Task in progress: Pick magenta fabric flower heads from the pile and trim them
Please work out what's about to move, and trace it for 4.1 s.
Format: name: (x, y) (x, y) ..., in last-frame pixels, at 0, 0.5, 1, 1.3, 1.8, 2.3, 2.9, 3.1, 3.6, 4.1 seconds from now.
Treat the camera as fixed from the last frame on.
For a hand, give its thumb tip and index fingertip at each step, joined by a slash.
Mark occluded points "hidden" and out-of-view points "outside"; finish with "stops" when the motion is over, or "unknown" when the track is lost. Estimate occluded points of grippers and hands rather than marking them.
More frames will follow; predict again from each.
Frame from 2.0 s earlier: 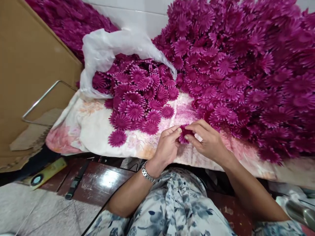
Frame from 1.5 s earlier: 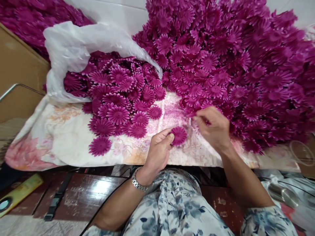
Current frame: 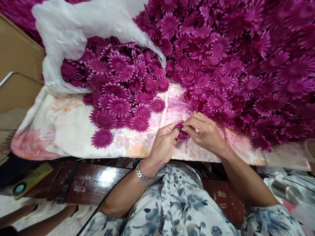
stack of magenta fabric flowers: (182, 132) (183, 131) (182, 133) (181, 134) (182, 136) (181, 137) (182, 139) (177, 137) (184, 139) (178, 135)
left hand: (184, 130)/(185, 121) (183, 128)/(184, 118) (186, 127)/(183, 122) (185, 129)/(183, 123) (186, 132)/(187, 127) (182, 132)/(183, 131) (184, 133)/(185, 133) (180, 130)/(181, 128) (190, 135)/(190, 137) (183, 132)/(182, 135)
right hand: (184, 125)/(185, 128) (197, 118)/(193, 123) (187, 130)/(182, 126) (186, 133)/(182, 125) (188, 131)/(186, 121) (190, 135)/(185, 122) (189, 135)/(188, 133) (194, 128)/(195, 132) (185, 133)/(195, 138) (237, 104)/(245, 95)

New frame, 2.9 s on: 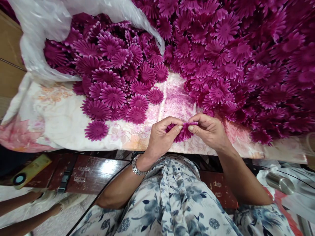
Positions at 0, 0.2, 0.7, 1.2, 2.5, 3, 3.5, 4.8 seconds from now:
stack of magenta fabric flowers: (180, 132) (175, 130) (183, 132) (177, 128) (184, 130) (177, 123) (179, 126) (178, 121)
left hand: (183, 126)/(184, 126) (179, 123)/(180, 120) (189, 127)/(189, 130) (182, 125)/(180, 128) (188, 126)/(193, 122) (178, 121)/(180, 121) (187, 120)/(187, 118) (178, 122)/(179, 110)
right hand: (188, 127)/(188, 126) (193, 121)/(195, 125) (184, 125)/(194, 131) (241, 95)/(250, 85) (189, 121)/(198, 131) (256, 86)/(264, 79) (230, 98)/(226, 90) (208, 108)/(211, 101)

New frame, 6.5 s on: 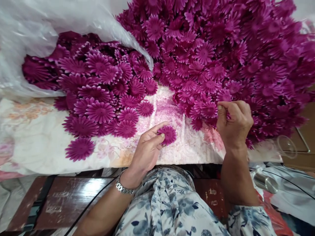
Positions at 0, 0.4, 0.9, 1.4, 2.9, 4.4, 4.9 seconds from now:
left hand: (169, 135)/(168, 137) (176, 136)/(176, 126) (168, 135)/(167, 123) (169, 135)/(171, 124) (167, 136)/(168, 124) (162, 136)/(164, 134) (169, 139)/(168, 136)
right hand: (219, 107)/(217, 106) (174, 135)/(173, 139) (194, 115)/(194, 106) (170, 131)/(169, 137) (167, 135)/(169, 138) (168, 139)/(171, 129) (169, 139)/(167, 133)

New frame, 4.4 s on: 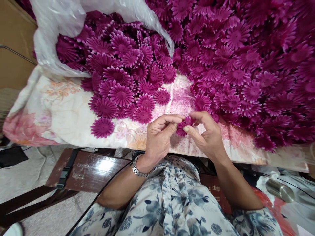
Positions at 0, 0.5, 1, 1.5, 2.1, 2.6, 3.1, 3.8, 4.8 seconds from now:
stack of magenta fabric flowers: (184, 127) (184, 126) (184, 126) (182, 121) (185, 121) (174, 128) (172, 127) (180, 130) (175, 132)
magenta fabric flower: hidden hidden hidden hidden hidden hidden (193, 121) (197, 129) (196, 121)
left hand: (180, 123)/(182, 122) (187, 127)/(185, 125) (186, 125)/(183, 124) (182, 122)/(178, 119) (187, 120)/(184, 119) (176, 118)/(171, 116) (178, 116)/(180, 115) (198, 129)/(191, 134) (182, 125)/(177, 127)
right hand: (184, 128)/(188, 118) (185, 128)/(185, 121) (190, 125)/(186, 107) (189, 123)/(191, 125) (190, 122)/(188, 123) (185, 138)/(182, 139) (198, 120)/(199, 124) (191, 122)/(199, 131) (202, 121)/(200, 120)

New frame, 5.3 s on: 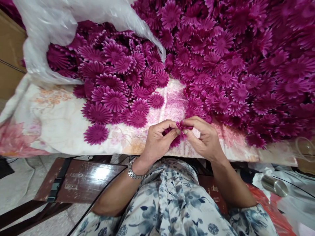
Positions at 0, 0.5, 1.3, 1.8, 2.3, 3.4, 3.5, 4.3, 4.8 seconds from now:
stack of magenta fabric flowers: (175, 138) (174, 137) (172, 144) (173, 146) (174, 147) (174, 148) (174, 148) (170, 147) (171, 150)
magenta fabric flower: (183, 127) (186, 131) (186, 132) (186, 133) (189, 134) (184, 136) (185, 136) (183, 138) (185, 136)
left hand: (183, 129)/(181, 133) (177, 128)/(178, 128) (186, 133)/(185, 131) (183, 131)/(181, 135) (185, 130)/(183, 134) (181, 129)/(175, 139) (180, 129)/(175, 139) (172, 124)/(175, 135) (184, 132)/(176, 139)
right hand: (186, 130)/(180, 125) (186, 131)/(183, 130) (184, 134)/(189, 138) (184, 132)/(188, 136) (185, 134)/(187, 136) (180, 140)/(181, 141) (181, 139)/(182, 139) (179, 138)/(186, 145) (191, 130)/(194, 143)

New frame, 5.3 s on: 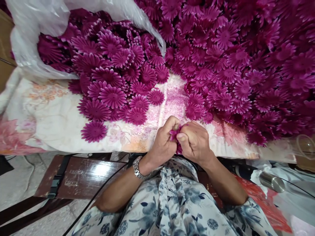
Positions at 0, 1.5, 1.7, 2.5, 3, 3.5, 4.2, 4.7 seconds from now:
stack of magenta fabric flowers: (177, 147) (175, 139) (171, 143) (177, 142) (173, 144) (172, 146) (172, 148) (172, 148)
magenta fabric flower: (176, 134) (185, 125) (188, 128) (189, 124) (188, 127) (192, 130) (188, 130) (187, 131)
left hand: (183, 129)/(179, 135) (180, 129)/(180, 121) (176, 125)/(175, 129) (181, 131)/(183, 133) (177, 129)/(178, 130) (178, 128)/(180, 131) stops
right hand: (183, 129)/(187, 140) (189, 129)/(188, 127) (193, 129)/(189, 127) (187, 129)/(187, 128) (188, 127)/(186, 131) (190, 124)/(192, 136) (186, 130)/(186, 133) (187, 128)/(190, 137)

